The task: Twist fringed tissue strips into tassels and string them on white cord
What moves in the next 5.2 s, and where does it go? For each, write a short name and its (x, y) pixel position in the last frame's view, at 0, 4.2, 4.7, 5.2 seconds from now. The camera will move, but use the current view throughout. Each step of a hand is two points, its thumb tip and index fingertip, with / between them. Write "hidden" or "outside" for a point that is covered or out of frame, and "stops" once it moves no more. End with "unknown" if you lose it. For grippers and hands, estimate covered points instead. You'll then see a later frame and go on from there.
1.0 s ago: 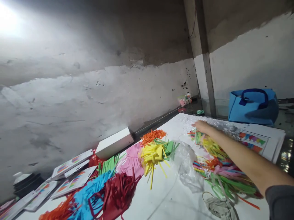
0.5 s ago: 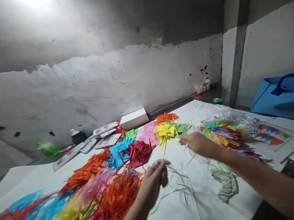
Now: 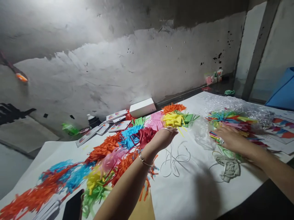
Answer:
white cord: (175, 158) hidden (178, 169) (163, 172)

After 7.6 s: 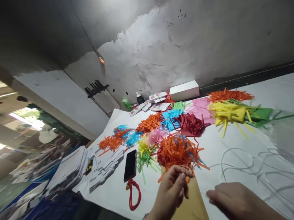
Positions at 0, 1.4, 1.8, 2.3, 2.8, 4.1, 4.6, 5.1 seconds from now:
white cord: (253, 174) (277, 182) (276, 184) (270, 183) stops
left hand: (185, 172)/(186, 178) outside outside outside outside outside outside outside

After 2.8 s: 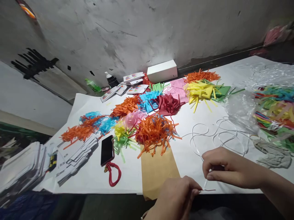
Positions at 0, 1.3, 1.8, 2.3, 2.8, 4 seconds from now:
thin threading needle: hidden hidden hidden (196, 183) (198, 177) (205, 194)
left hand: (195, 191)/(200, 192) (193, 181)/(196, 187) (190, 184)/(193, 186) (188, 176)/(191, 178) (197, 180)/(199, 183) (193, 177)/(195, 185)
right hand: (207, 177)/(212, 184) (204, 184)/(204, 191) (203, 183)/(206, 190) (202, 186)/(204, 193) (202, 177)/(206, 188) (201, 173)/(205, 184)

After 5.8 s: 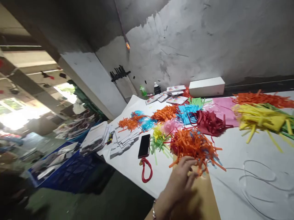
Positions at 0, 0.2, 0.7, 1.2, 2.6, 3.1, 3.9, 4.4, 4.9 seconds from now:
light green tissue tassel: (158, 144) (157, 142) (158, 140) (183, 154) outside outside (230, 203) (228, 203) (227, 203)
left hand: (195, 174)/(198, 163) (164, 150)/(167, 149) (149, 135)/(152, 134) (177, 165)/(185, 166) (242, 199)/(231, 192) (239, 198)/(231, 191) (246, 206)/(254, 212) (252, 212)/(257, 213) (251, 215)/(261, 214)

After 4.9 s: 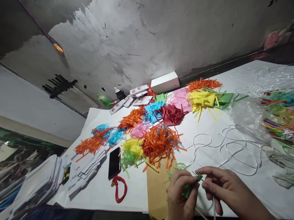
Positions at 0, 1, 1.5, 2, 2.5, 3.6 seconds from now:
white cord: (224, 152) hidden hidden (219, 154) (232, 151) (229, 152)
light green tissue tassel: (185, 182) (174, 162) (184, 161) stops
yellow tissue tassel: (133, 147) (133, 147) (138, 150) (178, 195) (205, 199) (193, 187)
left hand: (195, 184)/(198, 181) (208, 167)/(203, 149) (133, 145)/(132, 147) (174, 183)/(171, 184) (198, 183)/(200, 179) (200, 182)/(203, 182)

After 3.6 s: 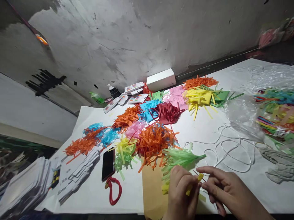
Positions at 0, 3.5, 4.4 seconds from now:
white cord: (225, 152) hidden (240, 154)
yellow tissue tassel: (189, 188) (202, 159) (202, 159)
pink tissue tassel: (136, 130) (192, 200) (204, 204)
left hand: (196, 183)/(199, 184) (188, 181)/(190, 185) (204, 182)/(204, 193)

